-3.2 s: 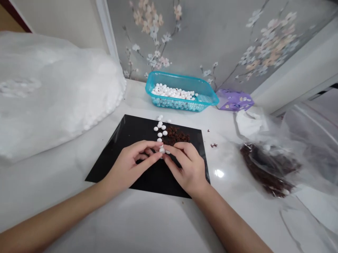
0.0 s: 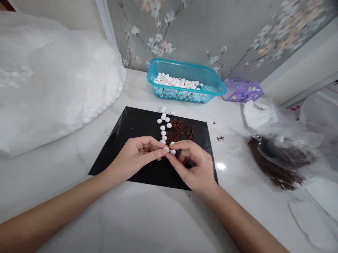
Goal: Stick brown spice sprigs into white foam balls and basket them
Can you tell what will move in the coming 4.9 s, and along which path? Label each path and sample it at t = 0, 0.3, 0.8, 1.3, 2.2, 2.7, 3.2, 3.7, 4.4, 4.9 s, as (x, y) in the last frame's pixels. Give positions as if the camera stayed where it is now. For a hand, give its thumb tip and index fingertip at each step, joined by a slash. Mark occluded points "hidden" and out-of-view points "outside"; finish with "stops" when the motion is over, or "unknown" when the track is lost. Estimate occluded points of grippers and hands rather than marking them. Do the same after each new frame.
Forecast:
brown spice sprig: (169, 148) (169, 149) (170, 150) (170, 149) (170, 149) (170, 152) (171, 153) (170, 150) (168, 155) hidden
left hand: (168, 153)/(166, 151) (168, 153)/(167, 152) (170, 156)/(169, 154) (169, 154)/(168, 150) (169, 153)/(165, 151) (169, 155)/(167, 151) (168, 157)/(166, 152) (166, 150)/(168, 146) (165, 154)/(171, 149) (162, 147)/(166, 144)
right hand: (171, 156)/(172, 151) (170, 157)/(172, 152) (173, 150)/(175, 150) (174, 150)/(174, 149) (175, 156)/(174, 151) (172, 158)/(175, 153) (173, 161)/(175, 167) (177, 156)/(174, 153) (172, 157)/(171, 154) (177, 150)/(178, 152)

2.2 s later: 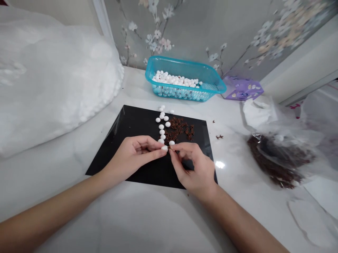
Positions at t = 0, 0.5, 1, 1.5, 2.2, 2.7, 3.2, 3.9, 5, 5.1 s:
white foam ball: (164, 148) (166, 149) (166, 151) (165, 148) (165, 151) (164, 145) (151, 133) (156, 151) (141, 172) (141, 170)
white foam ball: (165, 148) (165, 148) (165, 148) (165, 148) (165, 148) (165, 148) (165, 148) (165, 148) (153, 162) (153, 161)
white foam ball: (171, 151) (171, 151) (171, 151) (171, 151) (171, 151) (171, 151) (171, 151) (174, 148) (147, 166) (147, 166)
left hand: (167, 153)/(164, 150) (168, 154)/(166, 150) (167, 156)/(165, 152) (165, 150)/(167, 145) (163, 153)/(170, 148) (161, 146)/(165, 142) (151, 130)/(159, 130) (156, 144)/(164, 150) (154, 155)/(157, 156) (152, 153)/(159, 153)
right hand: (174, 155)/(173, 150) (171, 158)/(174, 152) (172, 160)/(174, 166) (176, 155)/(173, 152) (171, 156)/(170, 153) (176, 149)/(177, 151) (171, 153)/(171, 146) (174, 157)/(170, 154) (184, 146)/(185, 142) (184, 147)/(187, 148)

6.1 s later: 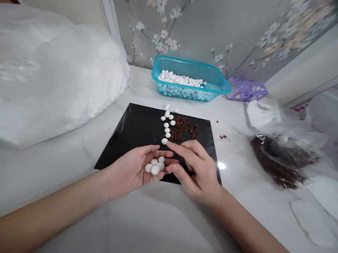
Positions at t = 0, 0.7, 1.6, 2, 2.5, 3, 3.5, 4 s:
white foam ball: (148, 168) hidden (145, 166) (144, 167) (142, 163) (139, 162) (139, 162) (136, 162)
white foam ball: (164, 141) (166, 141) (155, 155) (152, 155) (150, 152) (145, 150) (144, 150) (142, 148)
white foam ball: (168, 135) (168, 135) (168, 135) (167, 134) (168, 141) (159, 152) (156, 150) (154, 150)
white foam ball: (173, 123) (173, 123) (173, 123) (173, 123) (173, 123) (172, 124) (152, 147) (148, 151)
left hand: (162, 149)/(170, 155) (146, 178)/(135, 170) (158, 149)/(164, 155) (157, 151)/(165, 155) (154, 147)/(165, 150) (151, 146)/(159, 146) (148, 145)/(159, 143) (147, 145)/(156, 144)
right hand: (173, 159)/(169, 144) (168, 144)/(167, 139) (171, 138)/(176, 130) (169, 137)/(168, 133) (171, 143)/(168, 141) (172, 124)/(174, 123) (157, 128)/(154, 130) (168, 124)/(170, 123)

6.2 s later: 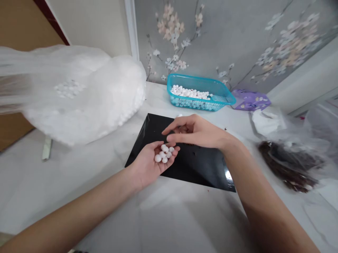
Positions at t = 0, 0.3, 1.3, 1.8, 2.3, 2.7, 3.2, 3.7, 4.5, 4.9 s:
white foam ball: (158, 158) (159, 159) (156, 148) (155, 148) hidden hidden hidden hidden hidden hidden
white foam ball: hidden hidden outside (163, 247) (170, 158) hidden hidden hidden hidden hidden
white foam ball: hidden (181, 119) (181, 119) (181, 119) (181, 119) (181, 119) (181, 119) (181, 119) (173, 106) (198, 73)
left hand: (166, 144)/(173, 144) (167, 147)/(174, 145) (162, 138)/(168, 136) (162, 136)/(168, 137) (169, 142)/(171, 148) (164, 139)/(168, 142) (181, 53)/(182, 62) (181, 96)/(180, 94) (177, 98)/(175, 100) (197, 66)/(193, 66)
right hand: (170, 137)/(167, 135) (188, 119)/(188, 120) outside/(153, 236) outside/(157, 245) (167, 165)/(162, 161) (167, 157)/(164, 135) (192, 150)/(190, 150) (195, 148)/(195, 151) (206, 141)/(205, 148) (210, 141)/(208, 147)

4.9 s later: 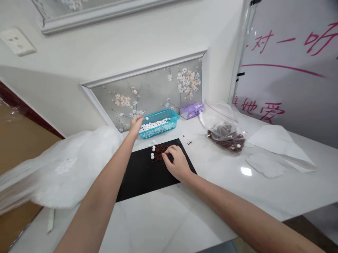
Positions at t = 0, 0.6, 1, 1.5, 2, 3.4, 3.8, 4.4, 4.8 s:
white foam ball: (154, 147) (154, 147) (152, 135) hidden hidden hidden hidden hidden hidden
left hand: (143, 116)/(143, 116) (155, 144)/(154, 146) (153, 135)/(152, 134) (152, 142)/(152, 140) (151, 161)/(153, 157) (153, 160)/(155, 156) (144, 123)/(144, 119) (153, 158)/(154, 156) (156, 157)/(156, 152)
right hand: (164, 154)/(165, 158) (165, 154)/(165, 158) (165, 154)/(165, 157) (166, 153)/(166, 156) (166, 164)/(165, 166) (159, 160)/(164, 163) (160, 157)/(164, 161) stops

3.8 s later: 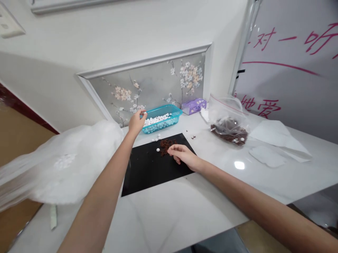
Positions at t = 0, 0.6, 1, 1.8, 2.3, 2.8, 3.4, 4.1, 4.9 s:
white foam ball: (158, 150) (158, 150) (161, 149) (165, 151) (166, 153) (166, 154) (167, 154) (166, 151) hidden
left hand: (147, 116)/(147, 113) (158, 151)/(158, 150) (162, 150)/(160, 146) (166, 153)/(166, 149) (166, 154)/(166, 150) (167, 155)/(166, 151) (168, 156)/(167, 152) (166, 153)/(165, 151) (152, 136)/(153, 133)
right hand: (168, 150)/(170, 153) (168, 150)/(171, 154) (169, 151)/(172, 153) (169, 150)/(170, 153) (169, 151)/(170, 154) (168, 152)/(170, 154) (168, 154)/(171, 155) (169, 151)/(173, 152) (172, 145)/(174, 147)

